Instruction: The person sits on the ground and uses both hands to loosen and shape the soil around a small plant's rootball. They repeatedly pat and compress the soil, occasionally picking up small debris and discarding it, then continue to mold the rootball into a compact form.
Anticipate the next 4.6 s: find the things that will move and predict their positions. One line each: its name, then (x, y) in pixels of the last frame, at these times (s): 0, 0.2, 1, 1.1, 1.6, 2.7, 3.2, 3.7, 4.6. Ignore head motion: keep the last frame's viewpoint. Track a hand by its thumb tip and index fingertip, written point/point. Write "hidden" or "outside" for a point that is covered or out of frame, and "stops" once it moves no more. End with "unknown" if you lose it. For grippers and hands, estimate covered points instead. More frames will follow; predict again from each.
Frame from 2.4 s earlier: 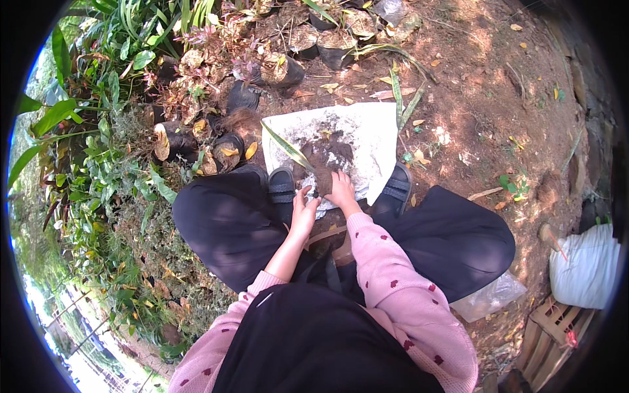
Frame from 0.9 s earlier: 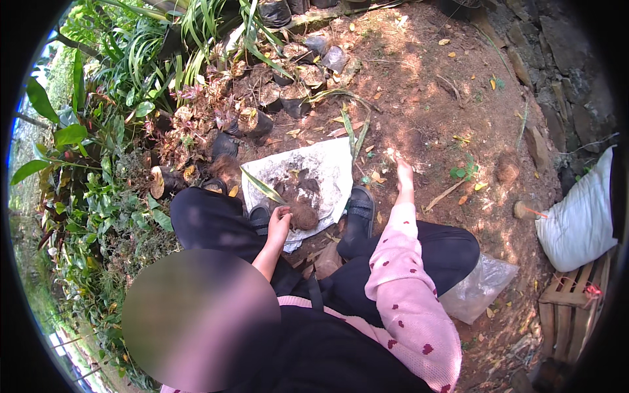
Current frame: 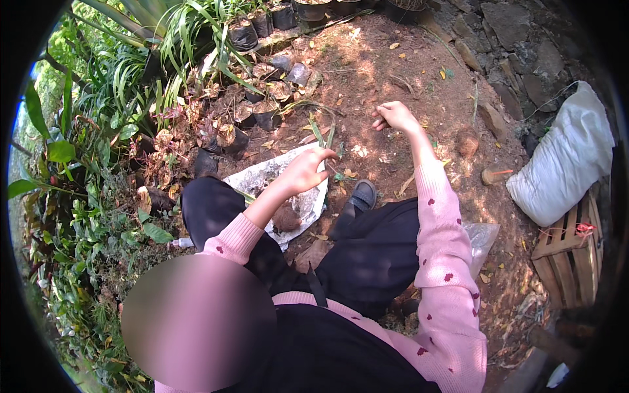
left hand: (327, 174)/(331, 160) (298, 181)/(298, 166) (289, 188)/(286, 173) (297, 184)/(295, 170) (328, 171)/(328, 153) (291, 197)/(290, 180) (314, 190)/(315, 174) (398, 227)/(407, 197) (367, 310)/(363, 305)
right hand: (373, 115)/(372, 116) (349, 161)/(351, 155) (362, 102)/(366, 103) (382, 89)/(381, 88) (378, 152)/(371, 147) (338, 175)/(344, 166) (389, 120)/(389, 110) (436, 237)/(433, 215) (409, 317)/(412, 312)

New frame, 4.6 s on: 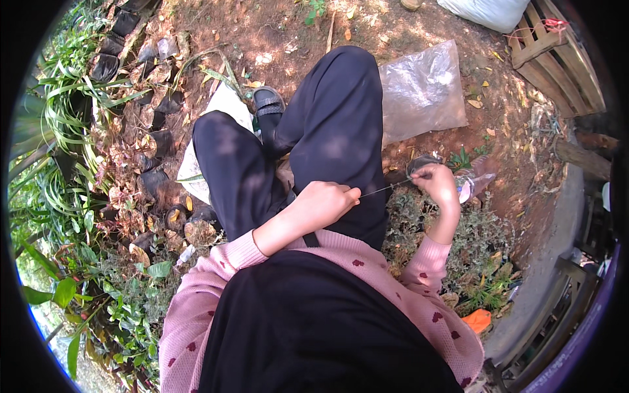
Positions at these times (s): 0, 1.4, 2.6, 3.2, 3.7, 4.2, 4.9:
snake plant with fiber-wrapped root ball: (191, 179) (191, 179) (191, 179) (238, 167) (252, 171) (237, 170) (231, 175)
thin green string: (383, 190) (297, 163) (208, 194) (222, 159) (229, 149) (193, 205) (221, 175)
left hand: (353, 203)/(346, 200) (233, 168)/(239, 176) (182, 216)/(185, 210) (245, 149)/(243, 171) (246, 163)/(253, 180) (239, 180)/(243, 175) (237, 175)/(231, 175)
right hand: (415, 182)/(415, 175) (363, 164)/(359, 162) (217, 177)/(217, 171) (234, 148)/(236, 144) (233, 141)/(235, 138) (195, 198)/(195, 198) (220, 175)/(221, 175)

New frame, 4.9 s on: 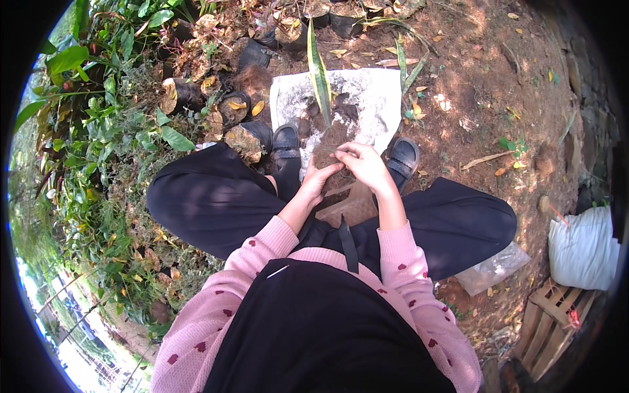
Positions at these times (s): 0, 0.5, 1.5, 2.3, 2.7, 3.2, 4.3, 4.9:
snake plant with fiber-wrapped root ball: (332, 153) (333, 160) (342, 152) (349, 198) (332, 163) (327, 178) (332, 178) (324, 165)
thin green string: (334, 153) (325, 154) (363, 148) (344, 165) (384, 141) (320, 154) (322, 148) (334, 165)
left hand: (340, 164)/(331, 151) (346, 173)/(324, 149) (342, 164)/(333, 139) (328, 213)/(354, 174) (327, 183)/(327, 140) (316, 196)/(323, 164) (319, 195)/(327, 161) (325, 181)/(309, 155)
right hand: (335, 155)/(333, 152) (327, 157)/(325, 153) (389, 153)/(386, 155) (351, 149)/(352, 143) (423, 125)/(427, 116) (319, 152)/(324, 150) (326, 134)/(324, 132) (344, 160)/(342, 162)

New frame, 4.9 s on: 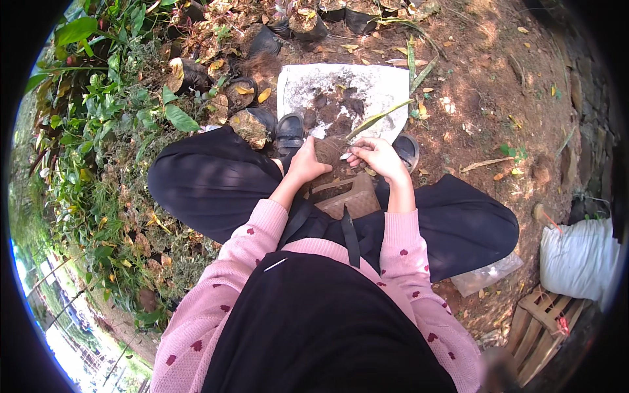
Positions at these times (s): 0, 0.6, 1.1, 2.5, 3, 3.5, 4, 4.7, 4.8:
snake plant with fiber-wrapped root ball: (330, 152) (314, 137) (312, 137) (333, 137) (328, 147) (320, 140) (327, 143) (322, 140) (320, 140)
thin green string: (342, 152) (331, 137) (332, 133) (354, 117) (334, 120) (322, 124) (335, 138) (334, 133) (332, 132)
left hand: (330, 168)/(316, 141) (312, 133)/(305, 126) (305, 137)/(305, 124) (323, 158)/(334, 128) (321, 164)/(339, 138) (323, 156)/(316, 126) (335, 157)/(324, 132) (328, 155)/(316, 128) (327, 154)/(315, 128)
right hand: (353, 148)/(350, 149) (342, 136)/(337, 137) (343, 126)/(339, 125) (367, 107)/(362, 104) (338, 114)/(342, 112) (327, 122)/(327, 119) (345, 145)/(348, 142) (348, 136)/(352, 130) (338, 136)/(344, 129)

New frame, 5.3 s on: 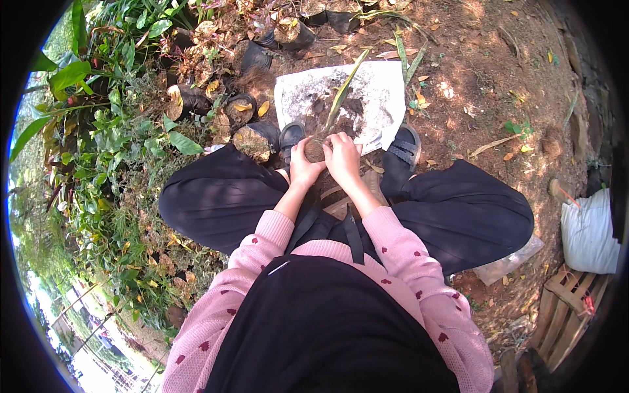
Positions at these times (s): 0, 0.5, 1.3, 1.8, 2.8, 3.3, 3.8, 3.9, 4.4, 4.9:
snake plant with fiber-wrapped root ball: (316, 149) (321, 150) (326, 153) (329, 160) (344, 134) (350, 138) (360, 146) stops
thin green string: (321, 142) (327, 141) (331, 139) (329, 136) (344, 126) hidden hidden hidden hidden hidden
left hand: (327, 162)/(309, 138) (330, 164)/(313, 141) (335, 161)/(325, 138) (325, 157)/(325, 137) (347, 165)/(334, 135) (349, 178)/(343, 159) (350, 176)/(345, 161) (352, 176)/(350, 162) (360, 166)/(359, 152) (366, 153)/(365, 145)
right hand: (325, 148)/(328, 142) (336, 143)/(341, 140) (345, 142)/(346, 139) (338, 140)/(349, 137) (336, 143)/(352, 128) (345, 156)/(362, 132) (348, 135)/(357, 121) (362, 116)/(365, 108) (409, 117)/(417, 111) (460, 99)/(465, 84)

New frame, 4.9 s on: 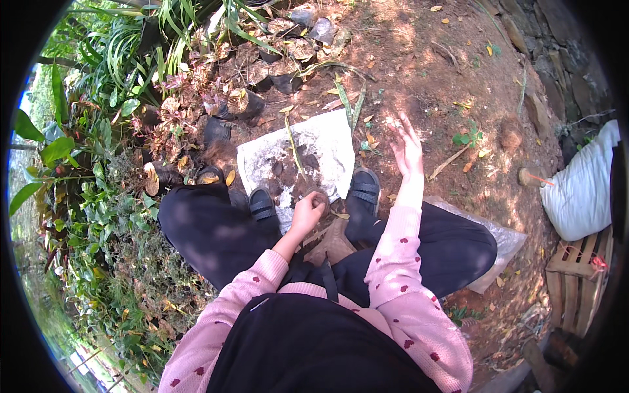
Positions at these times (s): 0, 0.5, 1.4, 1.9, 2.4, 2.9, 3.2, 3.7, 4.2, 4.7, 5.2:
small tangle of green twine: (365, 146) (365, 146) (396, 127) (369, 130) (336, 178) (310, 181) (308, 183) (311, 156) (159, 146) (186, 153) (185, 145)
looped greenish scrap of string: hidden hidden hidden hidden hidden (436, 117) (458, 97) hidden hidden hidden hidden
left hand: (322, 205)/(321, 198) (304, 182)/(315, 182) (284, 208)/(292, 205) (313, 193)/(312, 179) (328, 183)/(329, 172) (298, 179)/(296, 169) (297, 182)/(293, 167) (291, 149)/(287, 127) (146, 157)/(139, 145) (176, 161)/(168, 143) (174, 155)/(166, 138)
right hand: (399, 131)/(402, 114) (317, 233)/(304, 217) (411, 115)/(411, 115) (375, 140)/(369, 133) (349, 182)/(342, 181) (442, 129)/(435, 125) (456, 117)/(466, 107) (326, 180)/(322, 165) (351, 156)/(350, 150) (329, 193)/(326, 185) (398, 125)/(400, 120)

